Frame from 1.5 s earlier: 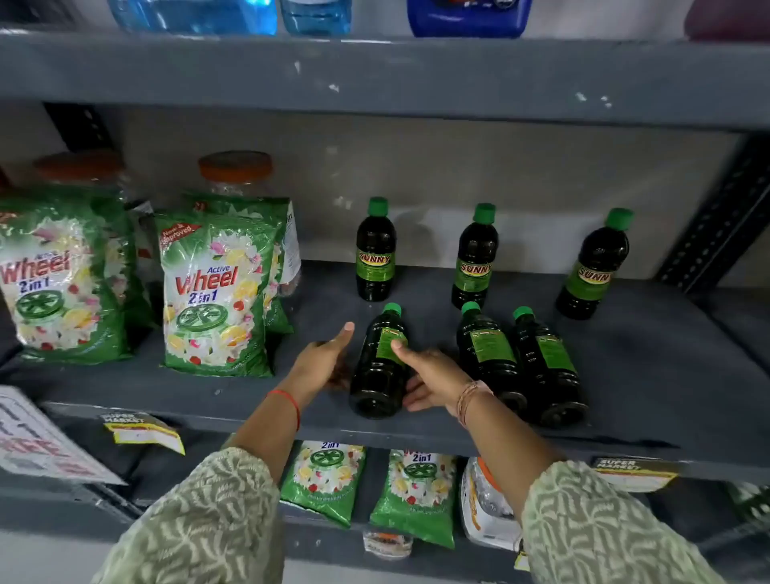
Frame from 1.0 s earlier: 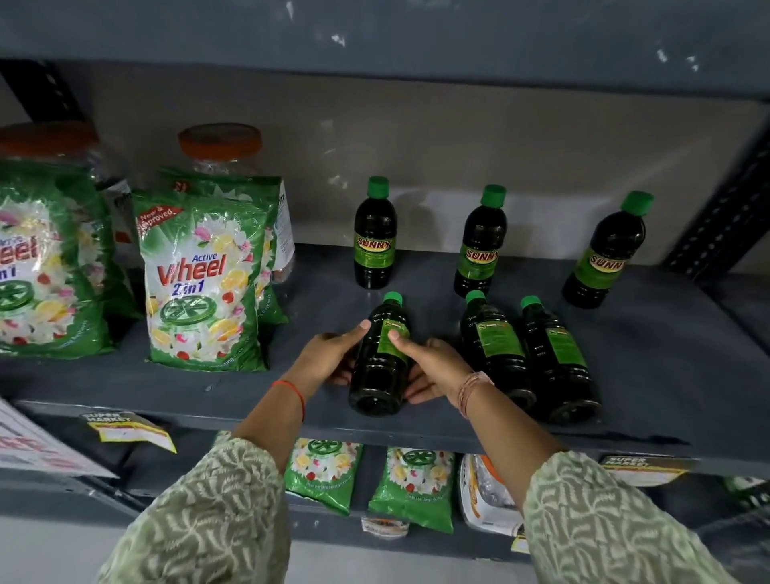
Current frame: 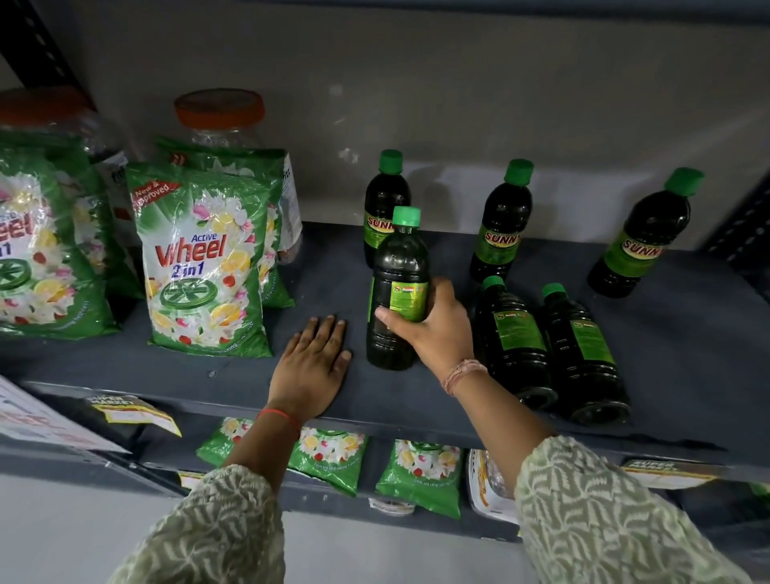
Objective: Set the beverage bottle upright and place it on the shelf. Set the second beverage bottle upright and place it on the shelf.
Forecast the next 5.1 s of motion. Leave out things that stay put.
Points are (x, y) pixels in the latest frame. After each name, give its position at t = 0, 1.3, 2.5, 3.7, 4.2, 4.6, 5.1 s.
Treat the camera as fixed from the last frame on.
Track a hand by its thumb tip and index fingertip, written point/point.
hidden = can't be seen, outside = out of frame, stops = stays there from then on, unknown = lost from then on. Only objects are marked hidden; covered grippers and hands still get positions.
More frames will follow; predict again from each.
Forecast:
dark Sunny bottle with green cap: (398, 293) (403, 282) (410, 294) (406, 345) stops
dark Sunny bottle with green cap: (514, 342) (514, 342) (514, 342) (494, 311) (498, 300) (489, 297) (490, 300)
left hand: (346, 353)/(341, 314) (346, 350)/(340, 315) (348, 349)/(341, 318) (357, 358)/(350, 326) stops
right hand: (377, 308)/(416, 287) (377, 335)/(418, 301) (386, 355)/(422, 326) (468, 326)/(535, 287) (465, 342)/(527, 308) (464, 349)/(507, 317) (479, 355)/(505, 311)

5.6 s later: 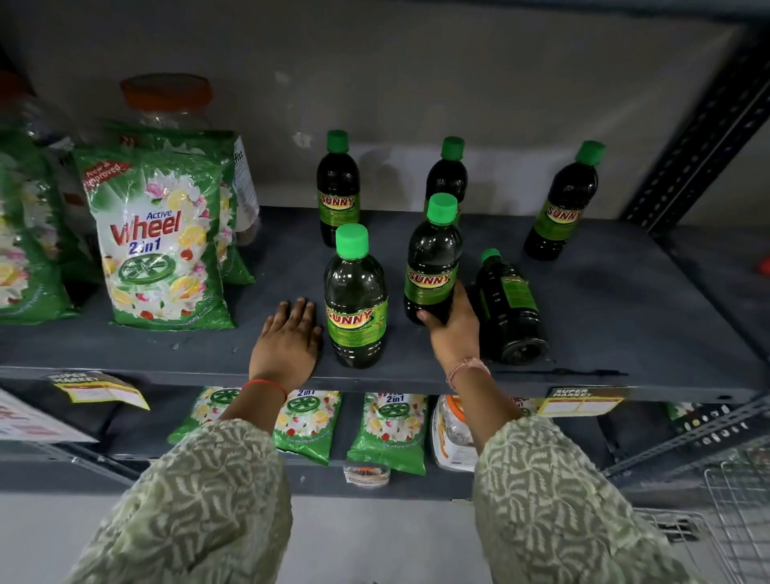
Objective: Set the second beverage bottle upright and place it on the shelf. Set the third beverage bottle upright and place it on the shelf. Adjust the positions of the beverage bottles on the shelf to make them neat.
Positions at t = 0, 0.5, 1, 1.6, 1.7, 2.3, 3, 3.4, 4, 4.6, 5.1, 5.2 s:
dark Sunny bottle with green cap: (432, 264) (436, 295) (433, 303) (433, 303) (433, 303) (433, 303) (433, 303) (433, 303) (433, 303) (433, 303) (446, 298) (462, 297)
dark Sunny bottle with green cap: (509, 307) (509, 307) (510, 297) (518, 263) (516, 263) (510, 262) (509, 262) (503, 263) (513, 301) (511, 300) (532, 301) (564, 300)
left hand: (316, 325)/(309, 297) (316, 326)/(309, 299) (316, 331)/(311, 304) (314, 330)/(310, 302) (315, 331)/(311, 302) (314, 330)/(311, 302) (315, 330)/(311, 302) (316, 329)/(310, 301) (315, 327)/(310, 300) (447, 395)/(408, 355) (468, 355)/(433, 338) (482, 354)/(444, 338)
right hand: (419, 315)/(448, 279) (404, 346)/(444, 318) (484, 303)/(534, 292) (480, 300)/(536, 284) (476, 301)/(534, 286) (487, 314)/(526, 288) (472, 317)/(525, 282) (465, 316)/(518, 283) (481, 354)/(517, 326) (480, 358)/(530, 316) (507, 357)/(544, 328) (534, 354)/(572, 327)

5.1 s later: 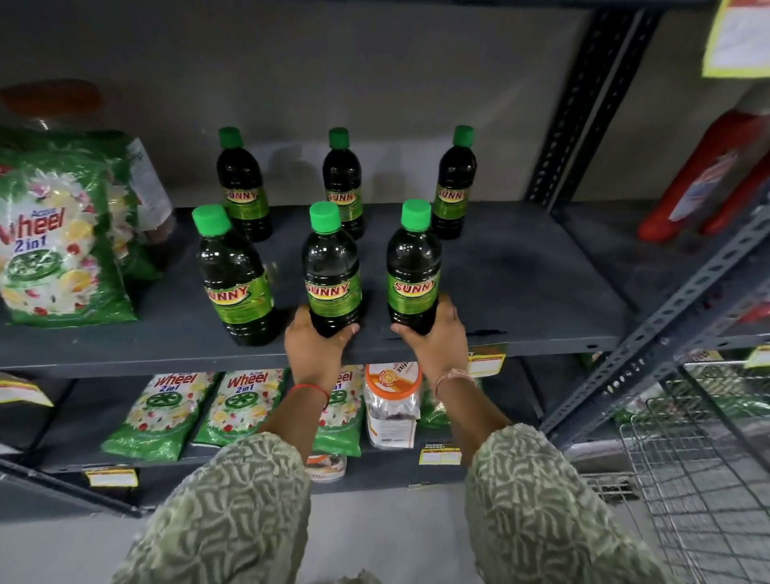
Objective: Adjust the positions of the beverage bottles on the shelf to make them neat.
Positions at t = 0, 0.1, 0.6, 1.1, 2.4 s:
dark Sunny bottle with green cap: (235, 281) (235, 281) (235, 281) (237, 284) (205, 276)
dark Sunny bottle with green cap: (331, 273) (345, 272) (360, 269) (368, 267) (356, 269)
dark Sunny bottle with green cap: (414, 272) (443, 269) (491, 271) stops
left hand: (356, 326)/(326, 313) (370, 323)/(337, 312) (388, 322)/(348, 305) (276, 333)/(220, 313) (249, 323)/(197, 323)
right hand: (392, 324)/(430, 297) (418, 319)/(456, 294) (461, 325)/(512, 290) (348, 330)/(381, 291) (334, 327)/(376, 295)

